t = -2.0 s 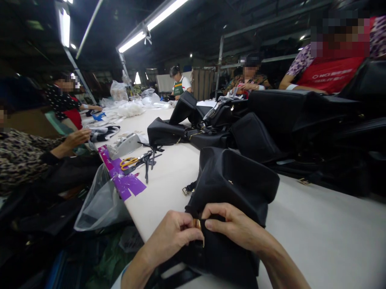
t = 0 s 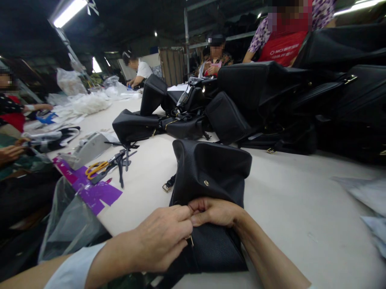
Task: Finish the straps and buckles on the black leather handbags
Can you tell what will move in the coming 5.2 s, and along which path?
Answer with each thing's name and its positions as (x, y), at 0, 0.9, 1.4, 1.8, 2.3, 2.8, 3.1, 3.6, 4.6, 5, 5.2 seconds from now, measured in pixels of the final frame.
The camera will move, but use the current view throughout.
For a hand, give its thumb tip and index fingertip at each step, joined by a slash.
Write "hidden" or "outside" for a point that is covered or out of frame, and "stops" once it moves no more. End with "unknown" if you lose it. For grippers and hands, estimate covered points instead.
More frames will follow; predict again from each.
left hand: (183, 240)/(185, 245) (180, 237)/(182, 251) (179, 240)/(178, 255) (177, 238)/(179, 251) (173, 227)/(177, 237) (200, 208)/(203, 216) (156, 233)/(165, 243) (166, 251)/(170, 255) unknown
right hand: (191, 227)/(191, 225) (192, 230)/(191, 226) (191, 229)/(192, 225) (192, 233)/(193, 227) (192, 237)/(192, 230) (189, 241)/(189, 235) (191, 237)/(188, 233) (189, 234)/(187, 230) (208, 258)/(183, 260) unknown

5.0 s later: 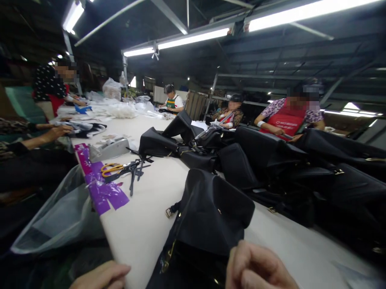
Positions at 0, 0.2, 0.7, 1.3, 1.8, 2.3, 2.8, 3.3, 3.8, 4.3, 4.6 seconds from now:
black leather handbag with gold buckle: (208, 237) (208, 237) (208, 242) (211, 245) (211, 247) (207, 244) (209, 233) (211, 230) (213, 234) stops

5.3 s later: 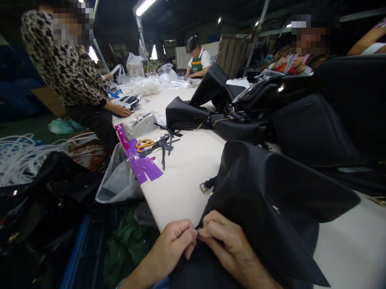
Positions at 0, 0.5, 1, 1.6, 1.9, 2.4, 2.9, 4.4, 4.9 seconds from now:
black leather handbag with gold buckle: (264, 225) (264, 226) (263, 226) (262, 227) (262, 227) (261, 228) (260, 228) (272, 252) (311, 191)
left hand: (198, 227)/(190, 249) (196, 228)/(198, 248) (197, 233)/(195, 251) (191, 243)/(195, 250) (199, 230)/(191, 251) (194, 223)/(189, 252) (199, 227)/(194, 248) (215, 242)/(215, 238) (288, 115)/(271, 132)
right hand: (202, 232)/(206, 251) (202, 234)/(208, 251) (201, 232)/(213, 250) (201, 233)/(209, 250) (201, 234)/(204, 245) (200, 233)/(201, 248) (202, 230)/(204, 246) (324, 203)/(283, 171) outside/(352, 178)

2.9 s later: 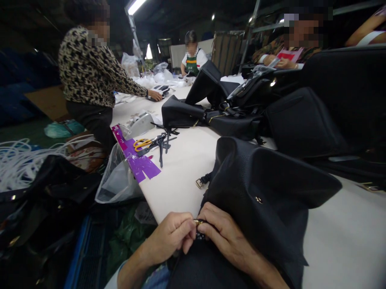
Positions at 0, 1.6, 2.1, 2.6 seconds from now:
black leather handbag with gold buckle: (253, 217) (259, 234) (295, 177) (299, 171)
left hand: (196, 219)/(192, 240) (205, 226)/(207, 225) (272, 106)/(256, 123) (263, 34)/(272, 40)
right hand: (198, 221)/(201, 237) (308, 187)/(271, 160) outside/(334, 163) (355, 168)/(330, 161)

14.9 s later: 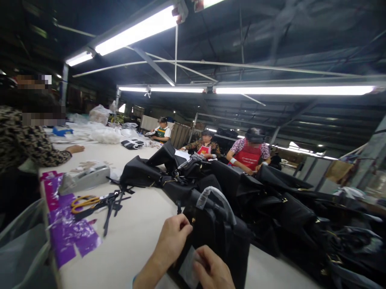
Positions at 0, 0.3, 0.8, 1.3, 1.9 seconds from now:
black leather handbag with gold buckle: (216, 245) (213, 245) (212, 243) (214, 241) (213, 237)
small translucent wrapping sheet: (189, 267) (186, 248) (186, 244) (188, 245) (185, 240)
left hand: (189, 228)/(190, 233) (184, 234)/(185, 229) (185, 238)/(186, 233) (190, 238)/(186, 234) (189, 236)/(186, 231)
right hand: (196, 262)/(193, 261) (188, 237)/(190, 233) (191, 231)/(193, 230) (193, 231)/(195, 228) (192, 234)/(187, 232)

